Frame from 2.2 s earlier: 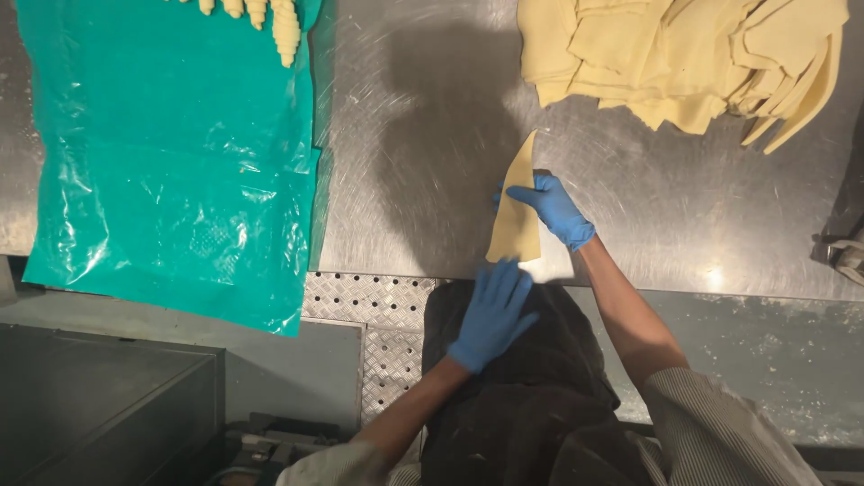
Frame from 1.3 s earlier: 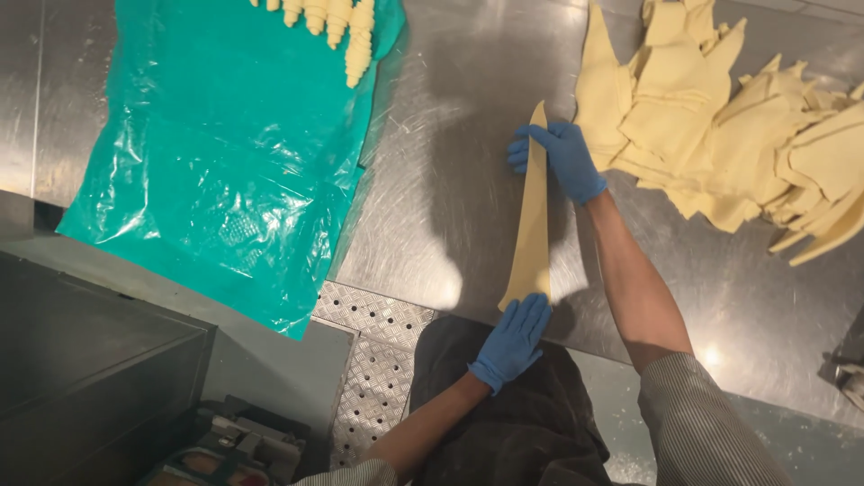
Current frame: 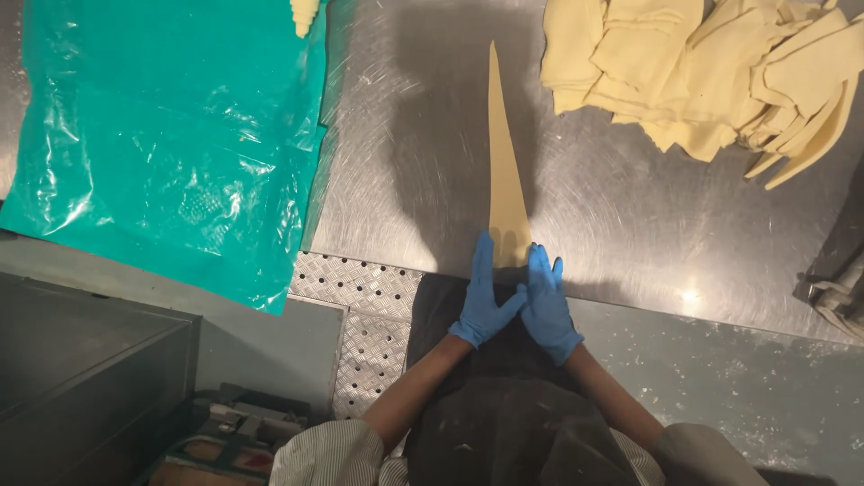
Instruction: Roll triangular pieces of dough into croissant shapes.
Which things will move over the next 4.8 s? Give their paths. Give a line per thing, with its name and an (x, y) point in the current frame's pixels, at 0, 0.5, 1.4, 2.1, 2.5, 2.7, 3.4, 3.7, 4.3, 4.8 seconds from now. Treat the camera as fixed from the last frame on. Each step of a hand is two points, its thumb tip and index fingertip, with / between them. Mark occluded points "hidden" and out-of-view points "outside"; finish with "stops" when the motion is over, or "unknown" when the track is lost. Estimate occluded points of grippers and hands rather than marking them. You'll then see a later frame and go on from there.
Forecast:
dough triangle (croissant): (505, 182) (505, 188) (502, 191) (504, 182) (503, 174) (503, 180) (497, 186) (497, 184) (508, 178) (543, 218)
left hand: (526, 295)/(487, 242) (522, 296)/(487, 249) (513, 326)/(499, 278) (518, 315)/(503, 260) (518, 293)/(501, 237) (513, 281)/(500, 232) (492, 241)/(493, 220) (494, 231)/(492, 205) (510, 205)/(505, 163) (526, 226)/(537, 199)
right hand: (523, 287)/(537, 250) (522, 287)/(534, 250) (511, 310)/(518, 277) (507, 295)/(514, 259) (508, 272)/(510, 237) (515, 257)/(515, 235) (507, 240)/(507, 225) (509, 228)/(509, 211) (510, 216)/(535, 156) (550, 231)/(532, 173)

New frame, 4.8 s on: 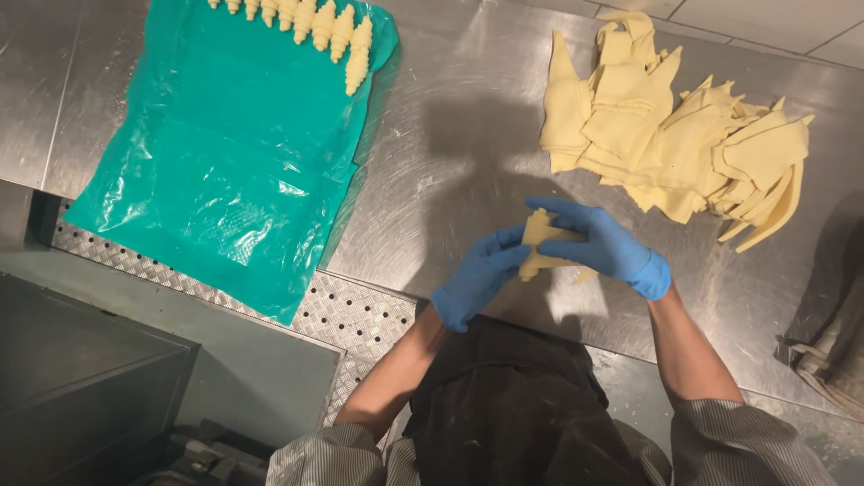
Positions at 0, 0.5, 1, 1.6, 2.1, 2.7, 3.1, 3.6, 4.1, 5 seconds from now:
dough triangle (croissant): (537, 243) (549, 261) (561, 267) (569, 266) (581, 260) (582, 256) (587, 256) (600, 261) (605, 248) (351, 64)
left hand: (523, 249)/(533, 230) (538, 271)/(549, 252) (548, 273)/(557, 255) (559, 269)/(574, 256) (566, 265)/(578, 246) (573, 262)/(583, 244) (576, 263)/(585, 246) (585, 264)/(598, 246) (592, 255)/(603, 232) (360, 83)/(346, 64)
right hand: (542, 250)/(529, 203) (565, 277)/(554, 229) (574, 277)/(570, 229) (582, 272)/(579, 228) (589, 264)/(586, 224) (600, 264)/(598, 218) (607, 265)/(606, 220) (620, 261)/(616, 222) (617, 240)/(618, 201) (556, 211)/(563, 189)

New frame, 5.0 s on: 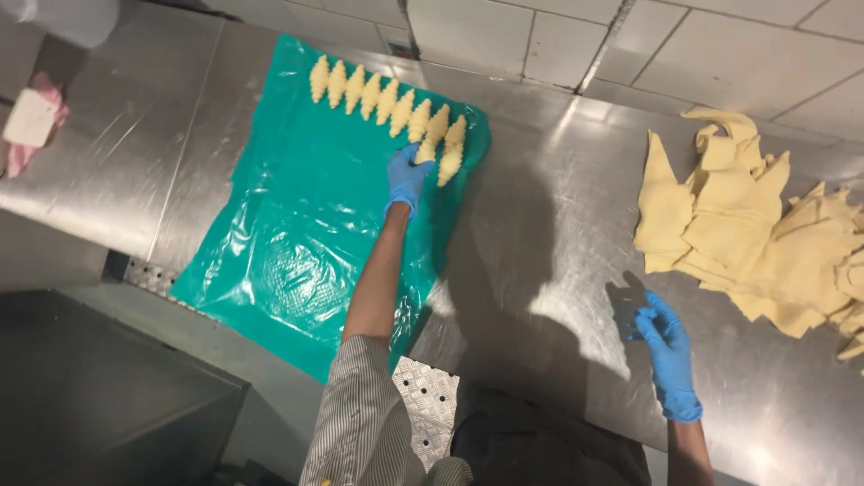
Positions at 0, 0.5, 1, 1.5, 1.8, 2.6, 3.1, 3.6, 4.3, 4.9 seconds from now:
dough triangle (croissant): (862, 279) (862, 279) (862, 279) (844, 279) (846, 274) (817, 339) (603, 374) (572, 357) (573, 346) (573, 316)
left hand: (433, 162)/(420, 144) (438, 161)/(426, 140) (431, 213)/(418, 193) (628, 401)/(628, 358) (631, 399)/(626, 357) (757, 359)/(772, 349) (624, 408)/(624, 386) (588, 422)/(585, 404) (577, 433)/(582, 389) (574, 430)/(581, 389)
right hand: (639, 319)/(646, 294) (647, 324)/(658, 301) (760, 400)/(753, 397) (834, 316)/outside (852, 324)/outside outside (658, 358)/(612, 358) (583, 333)/(568, 320) (582, 320)/(570, 315) (587, 239)/(574, 242)

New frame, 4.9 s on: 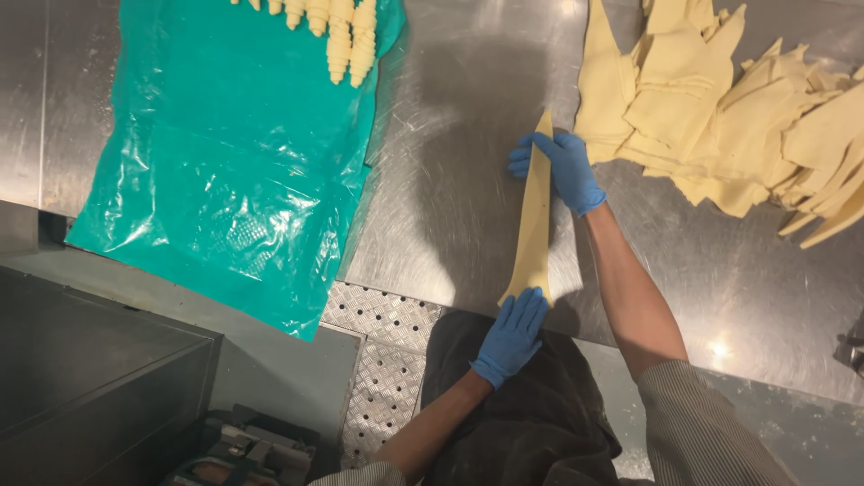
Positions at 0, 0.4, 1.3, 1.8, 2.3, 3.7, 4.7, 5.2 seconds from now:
left hand: (541, 341)/(544, 299) (536, 344)/(539, 302) (554, 346)/(519, 289) (553, 353)/(527, 295) (532, 360)/(528, 311) (532, 310)/(529, 276) (527, 285)/(531, 262) (533, 273)/(537, 245)
right hand: (537, 134)/(524, 142) (524, 89)/(512, 99) (547, 327)/(564, 293) (550, 331)/(558, 300) (526, 346)/(535, 312) (553, 301)/(552, 285) (549, 289)/(555, 271) (553, 271)/(557, 252)

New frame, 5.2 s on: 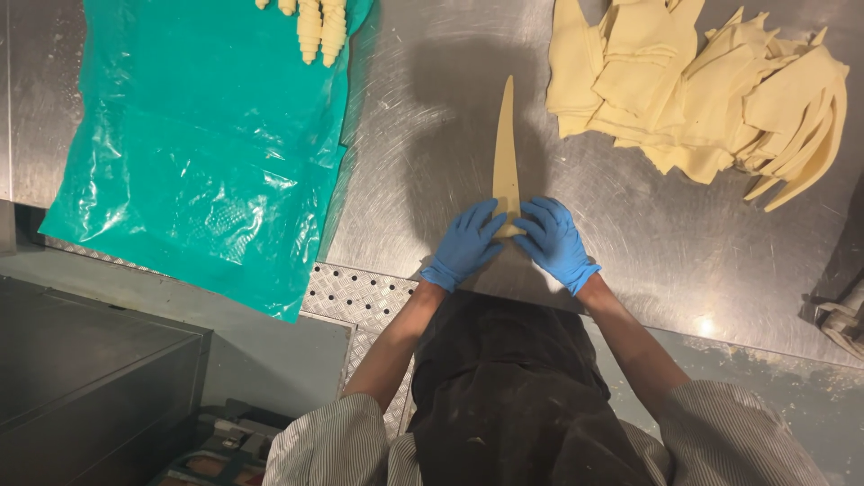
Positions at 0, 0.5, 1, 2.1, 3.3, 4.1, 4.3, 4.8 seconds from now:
dough triangle (croissant): (506, 192) (503, 185) (528, 215) (583, 269) (591, 265) stops
left hand: (500, 244)/(503, 216) (508, 228)/(518, 193) (515, 215)/(522, 194) (569, 276)/(582, 254) (581, 277)/(594, 254) stops
right hand: (518, 239)/(520, 220) (516, 229)/(521, 210) (540, 228)/(538, 164) (608, 280)/(589, 219) (607, 279)/(600, 221) (613, 272)/(608, 216) (615, 270)/(610, 216) (612, 262)/(608, 213)

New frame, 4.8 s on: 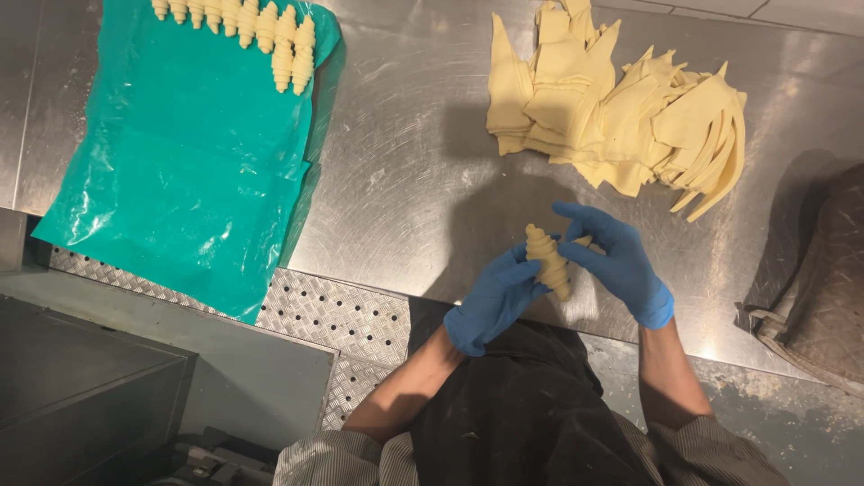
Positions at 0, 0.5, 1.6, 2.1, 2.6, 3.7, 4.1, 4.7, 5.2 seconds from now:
dough triangle (croissant): (547, 259) (533, 244) (278, 78) (276, 61) (291, 67) stops
dough triangle (croissant): (694, 115) (694, 115) (694, 115) (694, 115) (694, 115) (777, 72) (528, 245) (500, 259) (492, 246)
left hand: (535, 262)/(551, 239) (526, 247)/(539, 224) (298, 91)/(290, 81) (291, 77)/(275, 59) (289, 91)/(245, 69) (586, 261)/(588, 243) (516, 263)/(529, 256) (512, 301)/(511, 278) (517, 324)/(509, 279)
right hand: (564, 251)/(560, 207) (553, 238)/(549, 199) (431, 162)/(432, 142) (482, 173)/(488, 160) (634, 228)/(639, 228) (787, 84)/(784, 86) (536, 286)/(539, 276) (510, 229)/(501, 217) (492, 225)/(484, 217)

